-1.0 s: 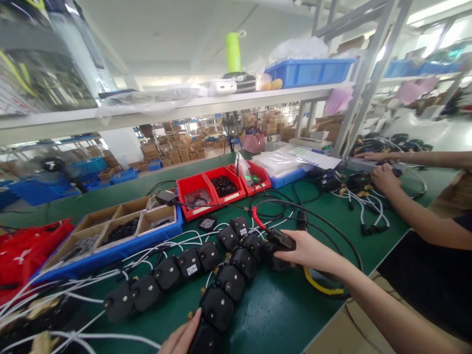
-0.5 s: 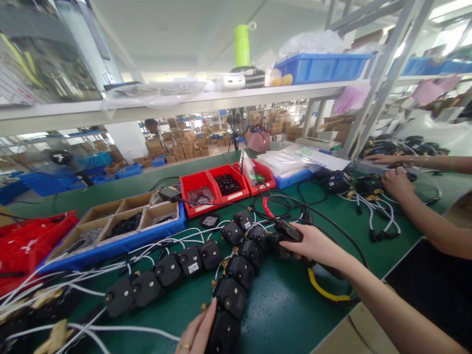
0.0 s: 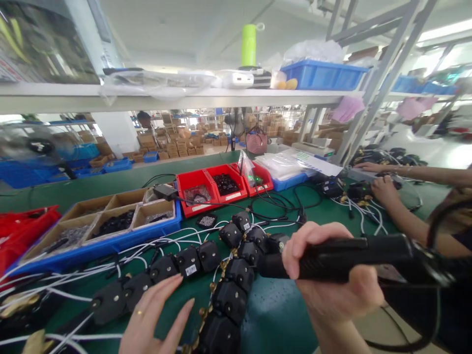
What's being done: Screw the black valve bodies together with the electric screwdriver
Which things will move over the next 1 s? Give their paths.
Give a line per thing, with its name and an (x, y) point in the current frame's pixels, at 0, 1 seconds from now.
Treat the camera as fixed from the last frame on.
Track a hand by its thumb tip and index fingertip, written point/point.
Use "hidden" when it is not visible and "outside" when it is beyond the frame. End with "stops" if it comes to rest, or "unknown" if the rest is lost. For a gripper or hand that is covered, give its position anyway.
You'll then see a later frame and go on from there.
black electric screwdriver: (347, 259) (202, 276)
right hand: (364, 271)/(315, 248) (197, 289)/(192, 272)

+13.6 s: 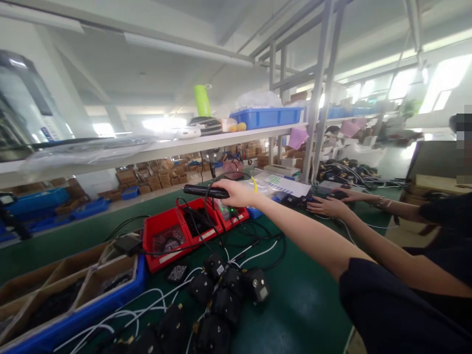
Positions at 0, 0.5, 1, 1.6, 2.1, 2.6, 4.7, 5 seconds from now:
black electric screwdriver: (206, 192) (155, 231) (165, 238) stops
row of black valve bodies with white label: (171, 329) (171, 329) outside (158, 339) outside outside (211, 311) (230, 294)
right hand: (223, 201)/(210, 189) (163, 236)/(160, 227) (152, 349)/(138, 318) (192, 326)/(172, 307) outside/(107, 349) outside (217, 306)/(209, 279) (240, 286)/(231, 267)

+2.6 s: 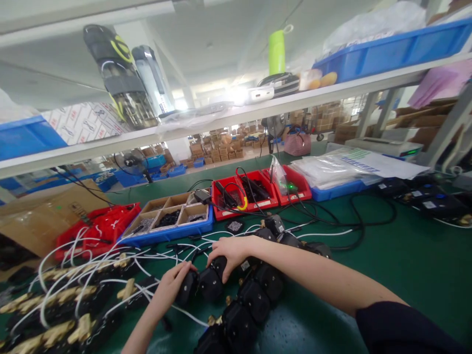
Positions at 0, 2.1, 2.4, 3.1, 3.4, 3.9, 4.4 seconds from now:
row of black valve bodies with white label: (209, 280) (263, 257) (282, 252) (299, 256) (301, 256) (297, 256) (291, 250)
right hand: (223, 287)/(207, 267) (267, 256)/(261, 235) (291, 251)/(283, 233) (305, 249)/(292, 235) (306, 250)/(293, 235) (303, 246)/(291, 231) (189, 304)/(191, 288)

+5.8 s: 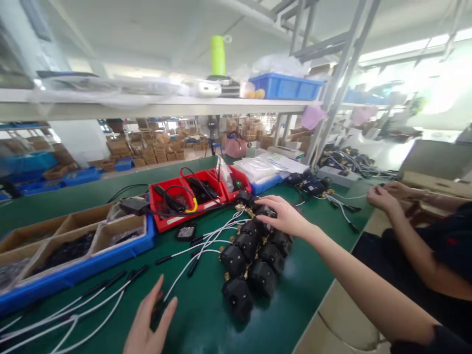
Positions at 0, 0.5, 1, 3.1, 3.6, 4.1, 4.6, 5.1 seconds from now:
row of black valve bodies with white label: (245, 244) (246, 242) (267, 232) hidden (254, 233) stops
right hand: (256, 218)/(253, 205) (256, 230)/(252, 220) (272, 221)/(265, 213) outside (110, 345)/(112, 336) (121, 295)/(123, 286) (104, 294)/(111, 282) (89, 291)/(100, 284)

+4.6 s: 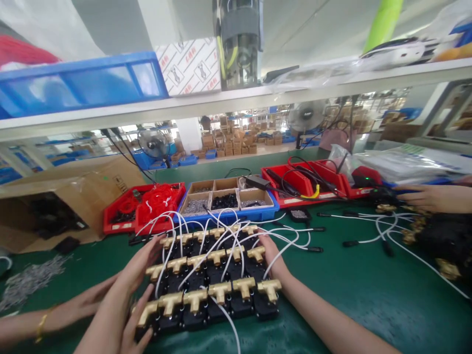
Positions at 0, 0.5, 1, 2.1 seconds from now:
batch of black valves with brass fittings: (209, 273) (208, 274) (208, 277) (234, 296)
left hand: (161, 235)/(169, 235) (167, 235)/(171, 234) (169, 236)/(175, 237) (186, 254)/(190, 251)
right hand: (258, 232)/(251, 227) (253, 225)/(250, 224) (252, 225)/(246, 223) (287, 238)/(276, 236)

